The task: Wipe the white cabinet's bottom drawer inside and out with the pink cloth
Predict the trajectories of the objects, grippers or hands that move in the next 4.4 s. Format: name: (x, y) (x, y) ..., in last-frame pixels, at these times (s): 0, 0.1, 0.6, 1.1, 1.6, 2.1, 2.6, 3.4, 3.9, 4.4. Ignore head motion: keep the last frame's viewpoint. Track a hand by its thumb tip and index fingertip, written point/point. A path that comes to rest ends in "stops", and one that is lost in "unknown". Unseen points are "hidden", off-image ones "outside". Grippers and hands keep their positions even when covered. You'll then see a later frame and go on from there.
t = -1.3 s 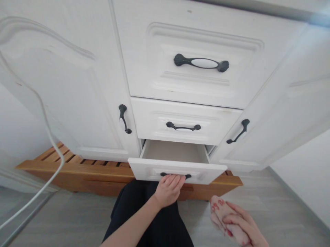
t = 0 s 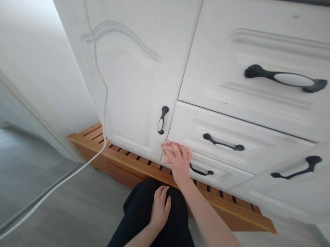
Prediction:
pink cloth: (174, 152) (165, 150) (198, 165) (234, 200) (171, 151) (172, 166) (203, 182) (233, 222) outside outside
left hand: (168, 197)/(170, 189) (167, 196)/(169, 188) (167, 195)/(169, 187) (167, 196)/(169, 188) (166, 196)/(168, 188) (166, 195)/(168, 188) (167, 196)/(168, 189) (169, 200)/(169, 190) (213, 227)/outside outside/(229, 246)
right hand: (169, 155)/(166, 151) (159, 154)/(155, 148) (199, 169)/(187, 165) (244, 206)/(230, 195) (170, 154)/(163, 147) (173, 169)/(163, 167) (205, 183)/(194, 182) (239, 228)/(235, 218) outside outside/(224, 245)

